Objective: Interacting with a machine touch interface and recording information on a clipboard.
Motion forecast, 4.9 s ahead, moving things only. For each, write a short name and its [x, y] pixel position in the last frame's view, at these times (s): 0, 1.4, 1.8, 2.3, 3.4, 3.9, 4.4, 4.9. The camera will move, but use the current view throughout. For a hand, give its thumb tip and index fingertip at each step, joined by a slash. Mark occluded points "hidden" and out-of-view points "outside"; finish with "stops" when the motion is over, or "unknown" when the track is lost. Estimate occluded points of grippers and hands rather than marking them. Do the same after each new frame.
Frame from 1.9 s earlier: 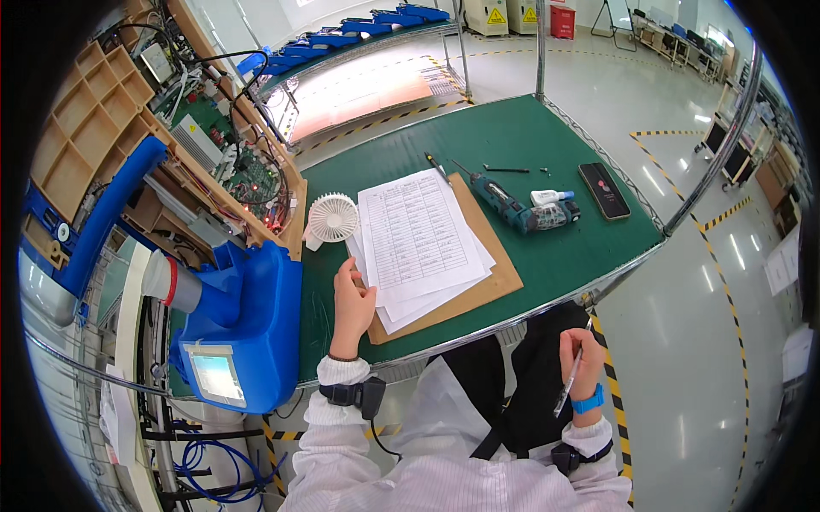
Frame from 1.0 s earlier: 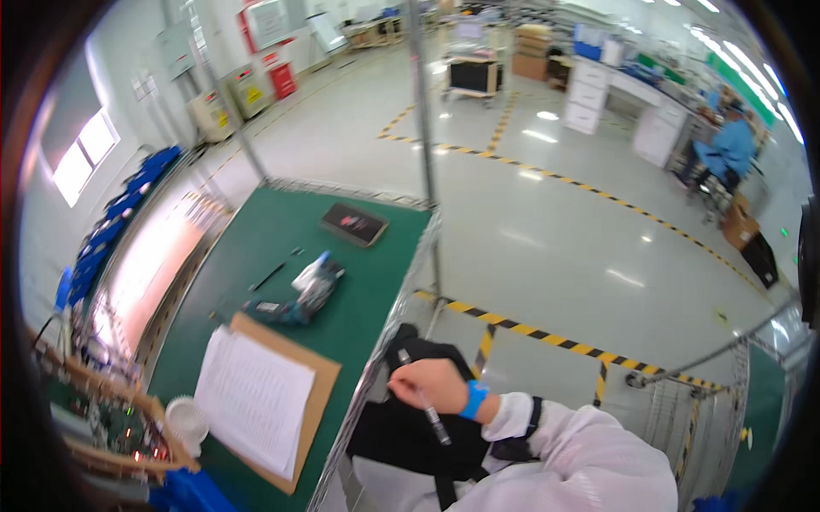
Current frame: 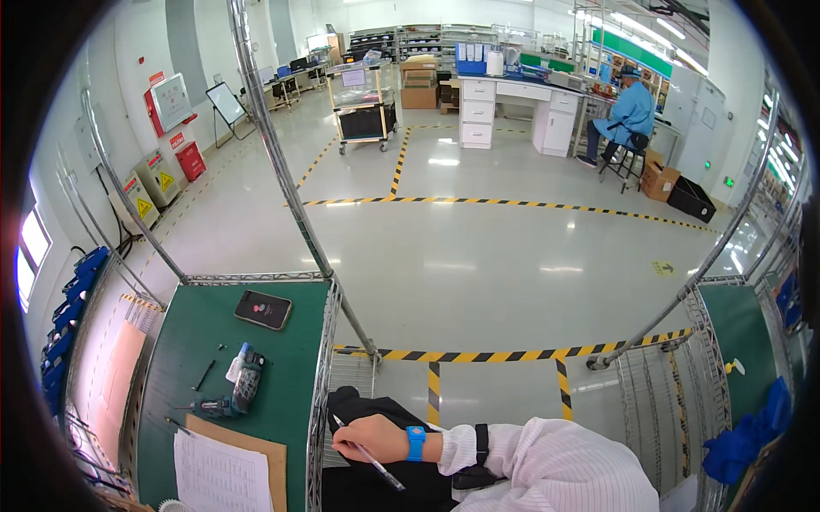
clear ballpoint pen: [368, 454] [384, 436] [383, 433] [387, 435] [375, 448] [377, 442] [385, 431] [382, 437]
right hand: [339, 447]/[341, 443] [350, 428]/[351, 426] [349, 427]/[352, 425] [352, 424]/[353, 422] [345, 443]/[345, 439] [345, 436]/[346, 434] [351, 426]/[353, 424] [350, 431]/[351, 428]

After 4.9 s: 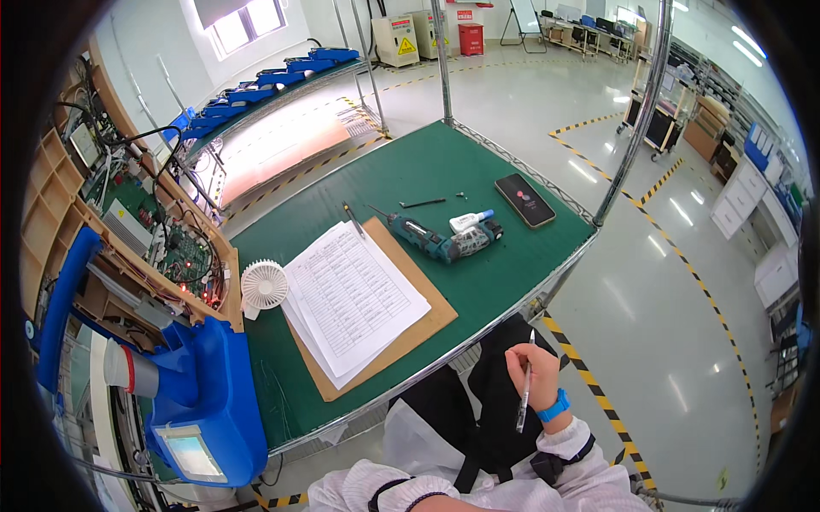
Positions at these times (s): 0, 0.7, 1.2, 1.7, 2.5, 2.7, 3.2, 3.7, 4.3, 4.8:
clear ballpoint pen: [527, 381] [533, 382] [547, 377] [541, 375] [538, 368] [542, 366] [499, 378] [515, 371] [541, 373] [535, 372]
right hand: [509, 355]/[513, 353] [514, 352]/[517, 351] [527, 341]/[527, 340] [521, 340]/[522, 340] [517, 339]/[521, 336] [523, 334]/[525, 332] [497, 358]/[497, 351] [503, 346]/[510, 344] [519, 338]/[519, 338] [514, 337]/[514, 337]

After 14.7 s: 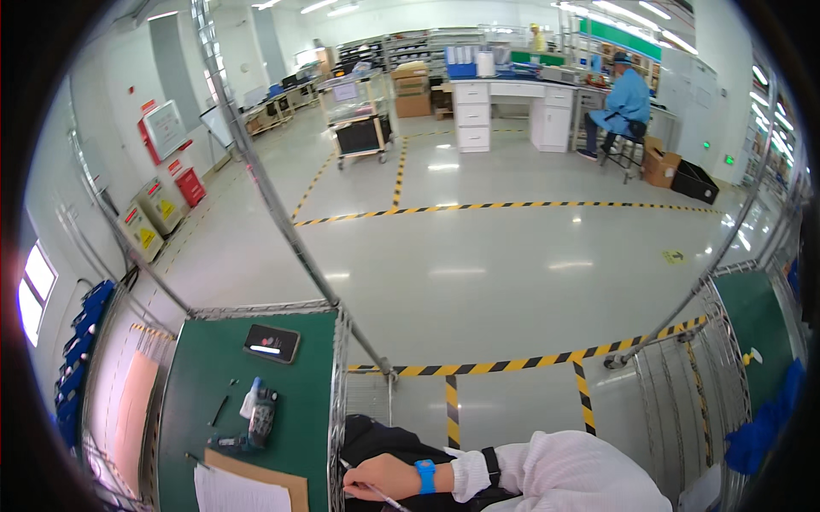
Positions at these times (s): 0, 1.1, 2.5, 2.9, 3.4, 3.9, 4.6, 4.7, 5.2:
clear ballpoint pen: [374, 489] [377, 488] [404, 471] [402, 472] [455, 405] [453, 383] [452, 392] [455, 391] [467, 389]
left hand: [394, 500]/[396, 492] [393, 503]/[398, 495] [416, 492]/[417, 489] [414, 494]/[416, 491] [442, 475]/[443, 465] [445, 476]/[445, 465] [440, 488]/[441, 480] [435, 493]/[437, 484] outside
right hand: [350, 490]/[352, 484] [351, 488]/[353, 482] [370, 469]/[369, 467] [365, 467]/[367, 465] [420, 392]/[423, 392] [424, 372]/[428, 371] [429, 376]/[434, 375] [433, 376]/[437, 375] [447, 373]/[452, 374]

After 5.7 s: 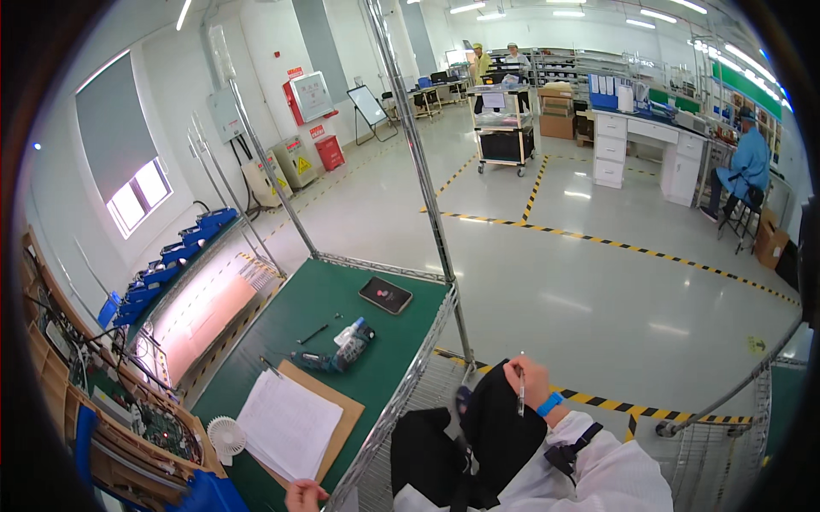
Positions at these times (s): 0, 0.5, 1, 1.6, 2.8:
clear ballpoint pen: [521, 385] [492, 350] [600, 200] [571, 91] [560, 77]
left hand: [313, 487]/[319, 486] [456, 434]/[459, 431] [543, 239]/[544, 249] [482, 165]/[484, 175] [506, 92]/[507, 96]
right hand: [509, 365]/[515, 365] [479, 332]/[482, 332] [584, 184]/[585, 191] [561, 86]/[564, 92] [559, 72]/[560, 80]

